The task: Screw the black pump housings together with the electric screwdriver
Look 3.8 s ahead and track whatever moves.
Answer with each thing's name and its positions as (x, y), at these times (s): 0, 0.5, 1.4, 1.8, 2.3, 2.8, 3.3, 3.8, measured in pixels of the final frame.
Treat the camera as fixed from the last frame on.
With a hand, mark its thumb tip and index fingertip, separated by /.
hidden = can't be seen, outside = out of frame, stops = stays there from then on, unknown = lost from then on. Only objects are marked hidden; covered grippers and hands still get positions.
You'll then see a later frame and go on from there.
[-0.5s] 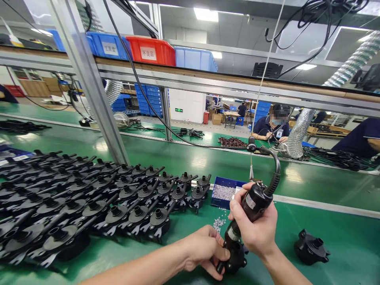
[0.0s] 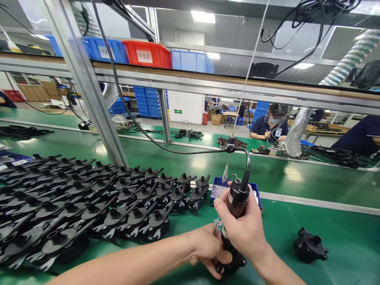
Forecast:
black electric screwdriver: (236, 206) (237, 212) (234, 212) (240, 212) (233, 206) (240, 209) (242, 217) (242, 217)
right hand: (216, 205)/(223, 191) (239, 210)/(228, 193) (216, 205)/(220, 197) (223, 209)/(226, 197) (215, 202)/(219, 198) (223, 203)/(226, 197) (222, 216)/(225, 208) (221, 217)/(224, 208)

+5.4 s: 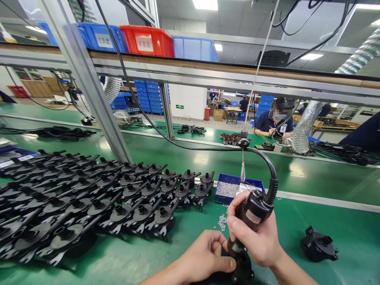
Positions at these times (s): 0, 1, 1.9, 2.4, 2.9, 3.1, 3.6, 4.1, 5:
black electric screwdriver: (251, 219) (260, 216) (257, 215) (255, 208) (253, 206) (254, 205) (242, 205) (245, 205) (244, 224)
black pump housing: (239, 269) (238, 255) (238, 255) (242, 255) (240, 255) (241, 253) (241, 253) (239, 254) hidden
right hand: (229, 216)/(233, 208) (235, 207)/(239, 205) (236, 204)/(240, 201) (239, 197)/(242, 196) (237, 194)/(241, 192) (236, 194)/(240, 192) (222, 198)/(228, 192) (225, 202)/(227, 196) (221, 223)/(227, 224)

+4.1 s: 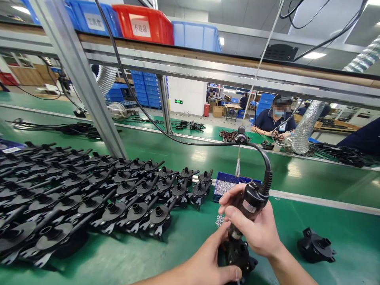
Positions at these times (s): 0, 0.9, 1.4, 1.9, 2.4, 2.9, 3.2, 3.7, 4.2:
black electric screwdriver: (248, 209) (247, 230) (250, 226) (267, 208) (253, 213) (263, 207) (267, 225) (258, 226) (256, 224)
black pump housing: (239, 258) hidden hidden (229, 243) (230, 245) (230, 246) (229, 247) (228, 248) (228, 251)
right hand: (226, 206)/(228, 199) (222, 229)/(228, 229) (227, 226)/(230, 226) (251, 200)/(255, 197) (237, 219)/(239, 218) (244, 201)/(247, 202) (248, 232)/(248, 224) (237, 250)/(241, 237) (238, 234)/(241, 227)

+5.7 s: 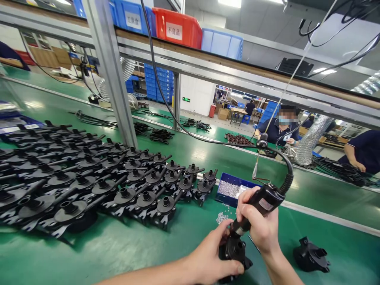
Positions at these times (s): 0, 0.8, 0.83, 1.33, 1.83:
black electric screwdriver: (256, 208) (260, 235) (258, 237) (270, 228) (253, 199)
black pump housing: (234, 252) (230, 254) (229, 255) (234, 255) (231, 241)
left hand: (243, 277)/(240, 230) (246, 278)/(245, 235) (245, 277)/(245, 235) outside/(237, 221) (235, 252)/(218, 209)
right hand: (240, 203)/(244, 205) (240, 242)/(239, 241) (239, 243)/(239, 242) (258, 215)/(263, 212) (240, 193)/(242, 193)

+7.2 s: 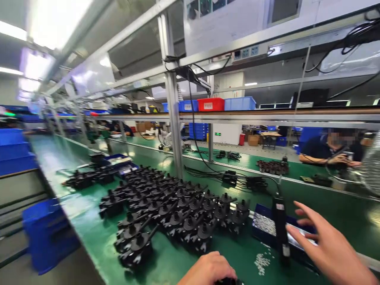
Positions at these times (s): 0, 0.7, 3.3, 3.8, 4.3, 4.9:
black electric screwdriver: (281, 226) (279, 229) (297, 263) (298, 261) (297, 261) (321, 259)
black pump housing: (227, 281) outside hidden hidden outside outside
left hand: outside (250, 265)/(264, 266) unknown
right hand: (290, 225)/(294, 205) (277, 219)/(287, 203) (271, 245)/(275, 241) (274, 241)/(283, 233) (274, 244)/(281, 233) (294, 232)/(301, 228)

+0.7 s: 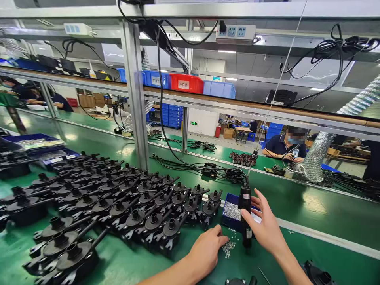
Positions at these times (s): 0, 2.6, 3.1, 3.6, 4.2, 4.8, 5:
black electric screwdriver: (246, 214) (261, 247) (262, 245) (261, 245) (281, 241) (272, 248) (272, 247)
black pump housing: (236, 282) hidden hidden outside outside (237, 284) (235, 279)
right hand: (245, 206)/(254, 190) (240, 234)/(244, 230) (243, 230)/(251, 221) (243, 232)/(249, 221) (262, 220)/(267, 215) (253, 230)/(258, 223) (252, 230)/(258, 225)

